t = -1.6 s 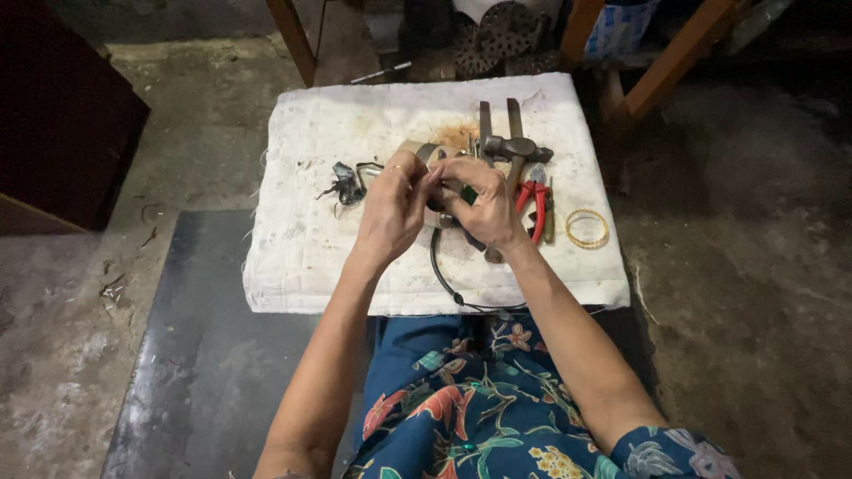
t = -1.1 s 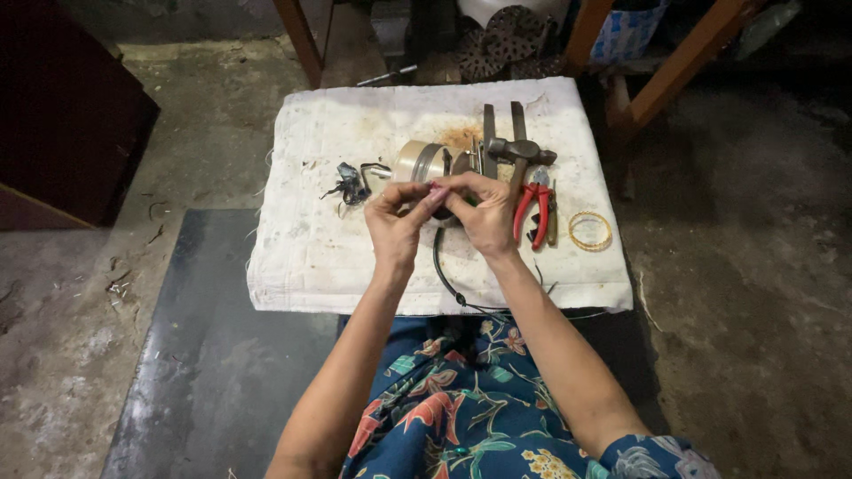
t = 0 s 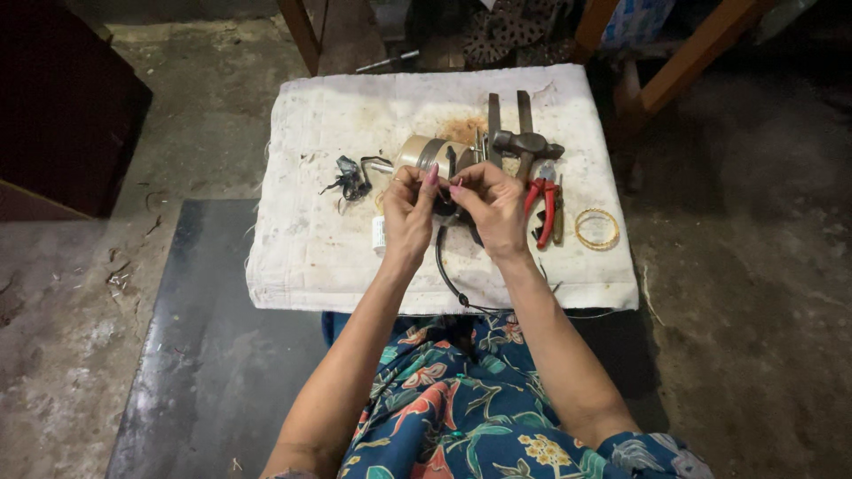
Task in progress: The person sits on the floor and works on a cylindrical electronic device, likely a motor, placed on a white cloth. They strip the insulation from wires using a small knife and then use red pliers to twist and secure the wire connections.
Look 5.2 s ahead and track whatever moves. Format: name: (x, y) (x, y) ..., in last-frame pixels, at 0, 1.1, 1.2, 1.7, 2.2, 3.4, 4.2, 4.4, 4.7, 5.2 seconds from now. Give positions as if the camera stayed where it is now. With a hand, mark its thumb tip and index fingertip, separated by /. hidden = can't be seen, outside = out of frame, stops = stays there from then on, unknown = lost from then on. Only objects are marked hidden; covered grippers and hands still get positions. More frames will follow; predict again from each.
left hand: (435, 171)/(437, 182) (444, 189)/(443, 184) (443, 189)/(443, 183) (443, 191)/(443, 193) (451, 188)/(452, 187) (439, 182)/(440, 180) (415, 198)/(411, 180) (380, 194)/(365, 187) (391, 199)/(379, 189) (366, 188)/(362, 197)
right hand: (454, 189)/(455, 183) (461, 173)/(453, 185) (460, 170)/(454, 180) (439, 190)/(447, 181) (459, 152)/(452, 166) (448, 191)/(456, 180) (451, 185)/(456, 182) (456, 175)/(460, 179) (454, 180)/(459, 183) (452, 181)/(456, 185)

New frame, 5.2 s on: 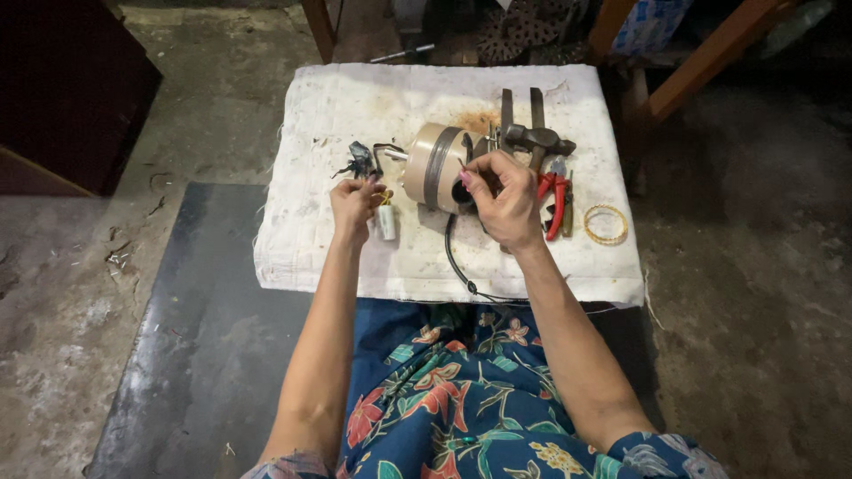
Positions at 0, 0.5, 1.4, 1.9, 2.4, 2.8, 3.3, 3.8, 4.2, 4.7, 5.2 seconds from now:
white cylindrical capacitor with yellow leads: (386, 222) (403, 220) (457, 213) (449, 222) (447, 218) (444, 217) (438, 222) (435, 224) (433, 226) (433, 225) (426, 225)
left hand: (373, 177)/(369, 186) (401, 138)/(397, 149) (450, 146)/(446, 162) (442, 162)/(448, 162) (450, 160)/(452, 161) (460, 167)/(460, 159) (456, 164)/(458, 160) (462, 170)/(465, 165) (468, 174)/(466, 164) (472, 175)/(471, 171) (460, 169)/(463, 170)
right hand: (465, 172)/(469, 177) (454, 178)/(460, 180) (464, 162)/(470, 164) (460, 170)/(463, 170) (459, 168)/(462, 170) (464, 169)/(464, 169) (460, 175)/(467, 166) (467, 156)/(468, 153) (469, 157)/(480, 158) (478, 154)/(492, 165) (483, 147)/(483, 135)

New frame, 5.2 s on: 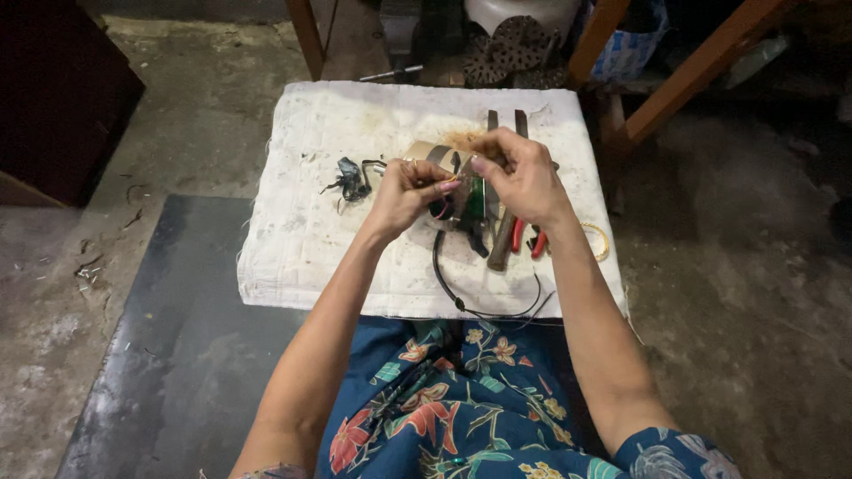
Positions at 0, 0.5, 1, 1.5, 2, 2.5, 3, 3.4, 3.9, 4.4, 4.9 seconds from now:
right hand: (474, 164)/(474, 152) (469, 185)/(460, 173) (467, 185)/(458, 181) (471, 176)/(480, 187) (476, 159)/(479, 172) (476, 180)/(465, 176) (472, 186)/(482, 190) (473, 169)/(472, 189) (472, 185)/(463, 177) (476, 173)/(484, 198) (487, 167)/(483, 153)

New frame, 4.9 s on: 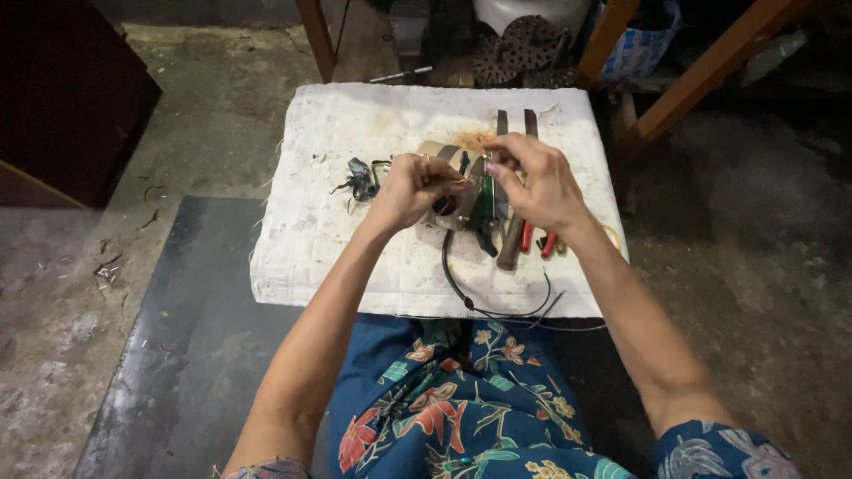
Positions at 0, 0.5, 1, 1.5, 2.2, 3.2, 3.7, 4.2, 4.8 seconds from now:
white cylindrical capacitor with yellow leads: (430, 233) (430, 234) (430, 235) (426, 235) (421, 236) (423, 228) (426, 231) (434, 226) (446, 226)
left hand: (458, 188)/(462, 185) (457, 192)/(460, 185) (461, 188)/(464, 180) (449, 186)/(455, 178) (455, 192)/(456, 188) (458, 193)/(463, 186) (459, 194)/(459, 188) (463, 194)/(466, 175) (447, 210)/(447, 180)
right hand: (492, 166)/(488, 152) (490, 181)/(471, 178) (476, 170)/(484, 195) (475, 185)/(469, 167) (473, 181)/(466, 173) (476, 168)/(489, 190) (473, 186)/(471, 167) (478, 173)/(483, 170) (470, 148)/(483, 153)

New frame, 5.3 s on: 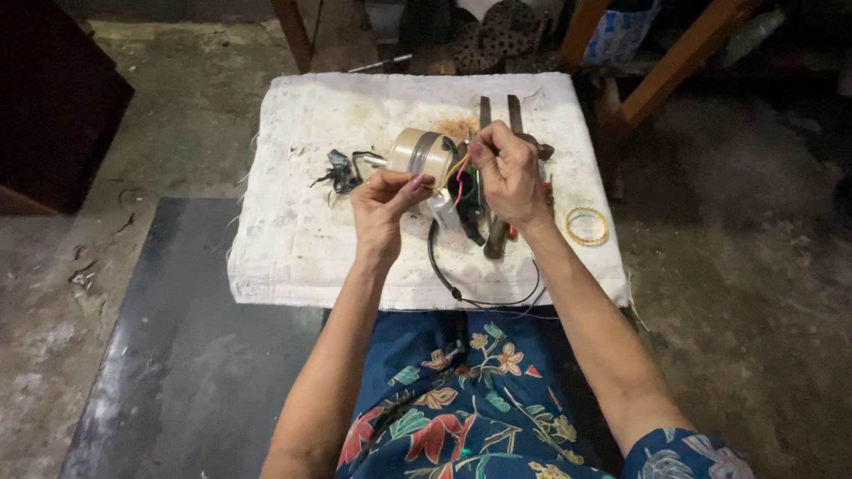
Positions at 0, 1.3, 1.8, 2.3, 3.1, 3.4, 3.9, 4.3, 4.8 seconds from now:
white cylindrical capacitor with yellow leads: (443, 210) (426, 234) (426, 240) (430, 239) (421, 227) (425, 223) (427, 222) (425, 221) (441, 205)
thin motor lead wires: (462, 176) (451, 186) (450, 188) (444, 196) (441, 177) (444, 181) (441, 170) (438, 178) (437, 177)
left hand: (417, 178)/(417, 177) (424, 189)/(429, 182) (416, 188)/(418, 172) (417, 185)/(420, 170) (437, 180)/(437, 161) (438, 181)/(441, 170) (434, 172)/(436, 175) (424, 167)/(426, 172) (427, 169)/(429, 174)
right hand: (470, 138)/(480, 149) (448, 139)/(458, 152) (470, 142)/(473, 134) (447, 191)/(453, 172) (447, 174)/(452, 171) (450, 176)/(447, 168) (453, 168)/(460, 158) (464, 187)/(460, 169) (443, 181)/(448, 173)

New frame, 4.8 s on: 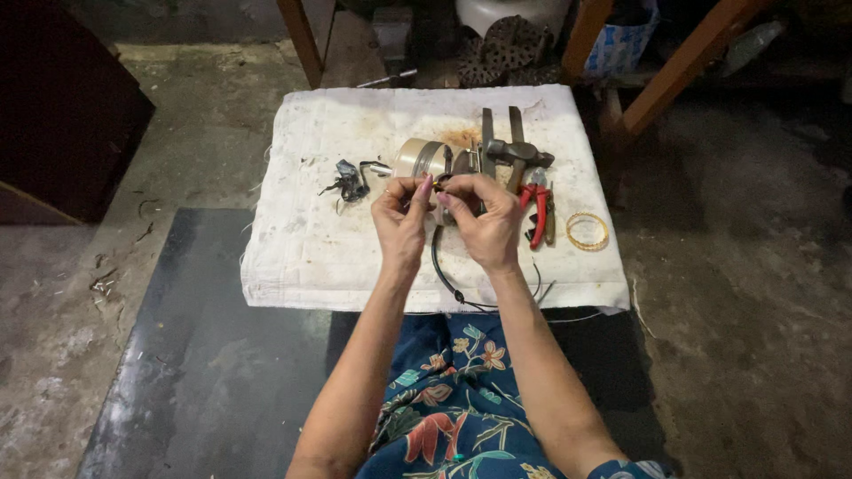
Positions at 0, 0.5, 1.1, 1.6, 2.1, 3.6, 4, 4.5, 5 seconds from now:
left hand: (428, 182)/(429, 187) (432, 185)/(435, 185) (435, 192)/(438, 181) (440, 189)/(439, 182) (445, 195)/(442, 192) stops
right hand: (442, 195)/(447, 187) (443, 190)/(452, 189) (447, 189)/(448, 183) (448, 191)/(450, 184) (442, 187)/(445, 177) (451, 175)/(452, 196) (465, 186)/(454, 171) (455, 195)/(451, 186) (452, 184)/(463, 197)

